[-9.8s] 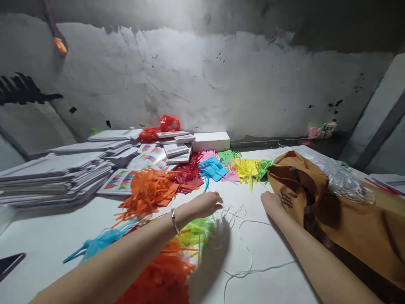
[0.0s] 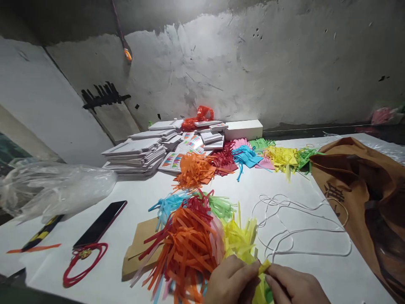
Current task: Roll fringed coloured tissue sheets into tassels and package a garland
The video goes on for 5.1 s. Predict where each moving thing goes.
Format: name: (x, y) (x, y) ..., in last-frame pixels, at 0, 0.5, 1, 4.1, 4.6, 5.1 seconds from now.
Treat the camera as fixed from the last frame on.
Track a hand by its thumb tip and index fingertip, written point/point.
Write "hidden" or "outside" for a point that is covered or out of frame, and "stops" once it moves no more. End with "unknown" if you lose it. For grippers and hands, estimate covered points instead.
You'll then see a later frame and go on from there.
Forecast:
white string: hidden hidden (288, 212) (286, 230) (279, 212) (279, 212)
yellow tissue tassel: (244, 249) (242, 249) (241, 250) (236, 242) stops
light green tissue tassel: hidden hidden hidden (257, 281) (245, 264) hidden
pink tissue tassel: (217, 238) (217, 238) hidden outside (265, 257) (265, 257)
bunch of orange tissue tassels: (185, 247) (185, 247) (185, 247) (185, 247) (173, 256) (143, 240)
left hand: (253, 278)/(260, 266) (256, 278)/(262, 271) (219, 242)/(227, 229) outside (198, 251)/(213, 243) (179, 251)/(189, 249)

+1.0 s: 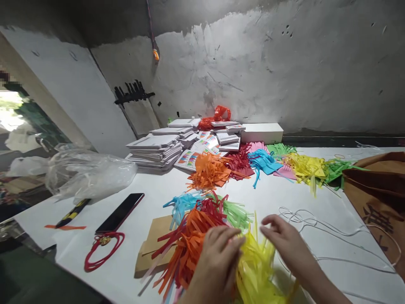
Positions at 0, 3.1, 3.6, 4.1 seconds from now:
white string: (323, 236) (317, 257) (307, 233) (307, 233)
yellow tissue tassel: (256, 266) (249, 254) stops
light green tissue tassel: hidden outside (263, 286) hidden
pink tissue tassel: hidden outside (289, 283) (289, 283)
bunch of orange tissue tassels: (190, 245) (190, 245) (187, 261) (157, 237)
left hand: (237, 255)/(246, 241) outside (211, 259)/(227, 253) (193, 257)/(203, 256)
right hand: (261, 223)/(262, 228) outside unknown

